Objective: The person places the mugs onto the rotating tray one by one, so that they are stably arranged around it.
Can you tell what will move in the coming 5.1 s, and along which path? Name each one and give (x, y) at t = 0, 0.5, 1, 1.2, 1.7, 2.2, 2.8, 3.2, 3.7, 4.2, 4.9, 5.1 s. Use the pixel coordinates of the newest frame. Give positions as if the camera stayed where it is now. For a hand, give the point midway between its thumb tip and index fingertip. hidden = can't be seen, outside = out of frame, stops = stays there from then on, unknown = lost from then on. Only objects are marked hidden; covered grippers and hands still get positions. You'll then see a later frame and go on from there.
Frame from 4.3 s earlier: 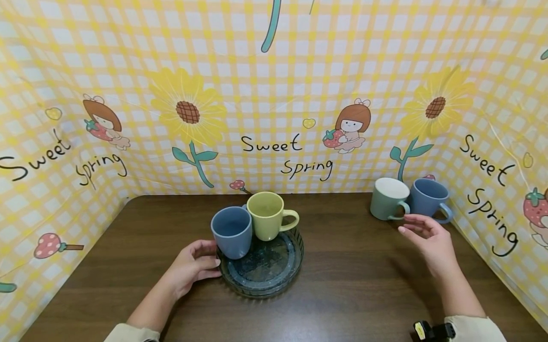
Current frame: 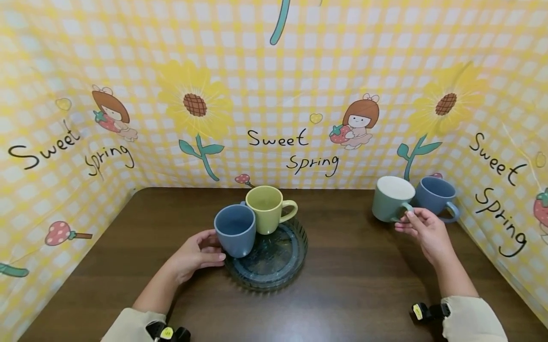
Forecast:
sage green mug with white inside: (393, 199) (387, 201) (380, 206) (377, 207) (371, 206) (364, 206) (353, 206) (346, 206) (334, 207) (320, 210) (302, 211) (300, 211)
right hand: (394, 213) (390, 217) (385, 223) (381, 224) (377, 224) (371, 225) (362, 225) (354, 225) (344, 227) (331, 228) (311, 229) (308, 229)

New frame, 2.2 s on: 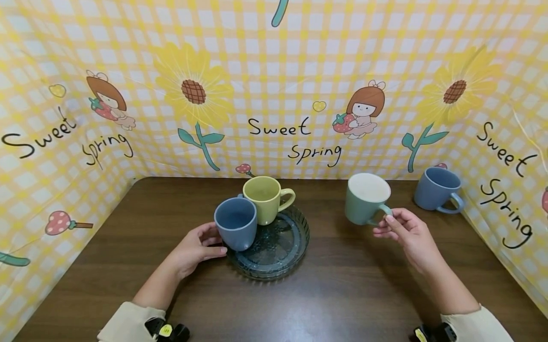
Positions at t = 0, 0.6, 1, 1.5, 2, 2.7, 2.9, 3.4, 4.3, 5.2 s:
sage green mug with white inside: (367, 199) (356, 198) (349, 198) (337, 199) (322, 202) (304, 203) (302, 203) (296, 204) (291, 210) (289, 207)
right hand: (374, 218) (365, 217) (356, 218) (347, 219) (333, 221) (313, 221) (309, 221) (302, 221) (298, 227) (301, 219)

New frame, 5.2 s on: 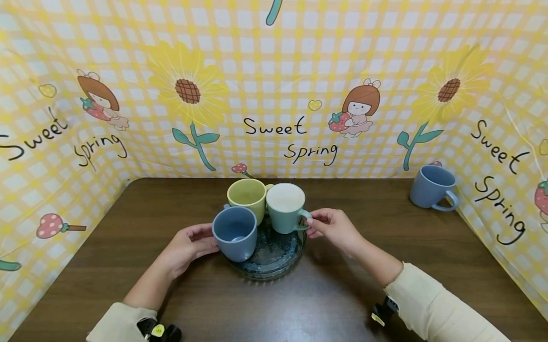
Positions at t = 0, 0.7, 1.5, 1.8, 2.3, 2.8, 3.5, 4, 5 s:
right hand: (297, 219) (304, 219) (326, 212) (337, 211) (350, 209) (364, 209) (381, 209) (395, 210) (426, 209)

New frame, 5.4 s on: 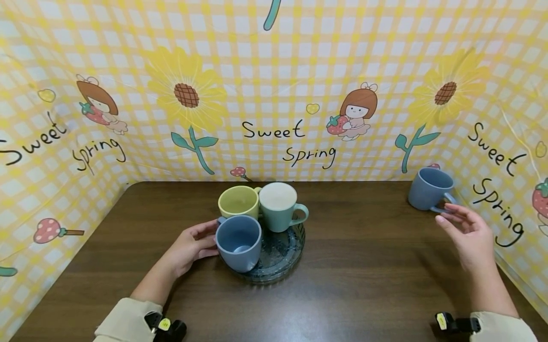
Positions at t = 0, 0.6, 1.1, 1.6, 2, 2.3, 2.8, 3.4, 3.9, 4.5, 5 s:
blue mug: (431, 189) (431, 189) (431, 189) (431, 189) (431, 189) (431, 189) (431, 189) (429, 189) (427, 190) (421, 190) (413, 187)
left hand: (212, 229) (211, 232) (212, 235) (212, 238) stops
right hand: (428, 210) (434, 212) (437, 212) (442, 211) (444, 209) (441, 206) (437, 201) (427, 201) (421, 204) (416, 205) (409, 204)

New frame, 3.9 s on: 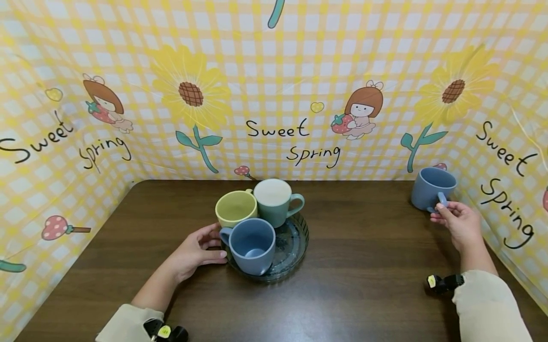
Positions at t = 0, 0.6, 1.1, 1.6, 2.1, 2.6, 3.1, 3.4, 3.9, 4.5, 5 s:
blue mug: (433, 190) (427, 190) (419, 187) (413, 188) (407, 188) (399, 192) (392, 195) (388, 196) (382, 199) (366, 204) (353, 207)
right hand: (427, 204) (421, 205) (415, 204) (410, 206) (407, 208) (400, 212) (395, 216) (392, 218) (387, 222) (375, 229) (363, 233)

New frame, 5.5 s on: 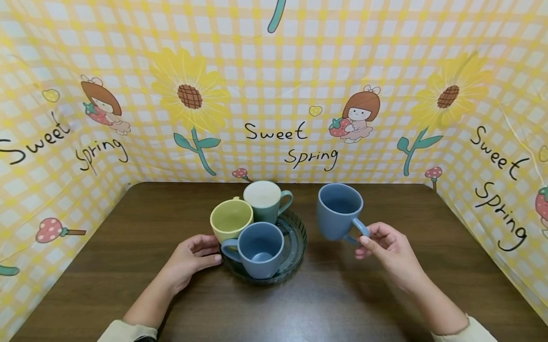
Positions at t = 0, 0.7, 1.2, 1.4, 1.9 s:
blue mug: (339, 212) (318, 215) (305, 216) (301, 215) (291, 217)
right hand: (350, 237) (331, 239) (317, 239) (313, 239) (301, 241)

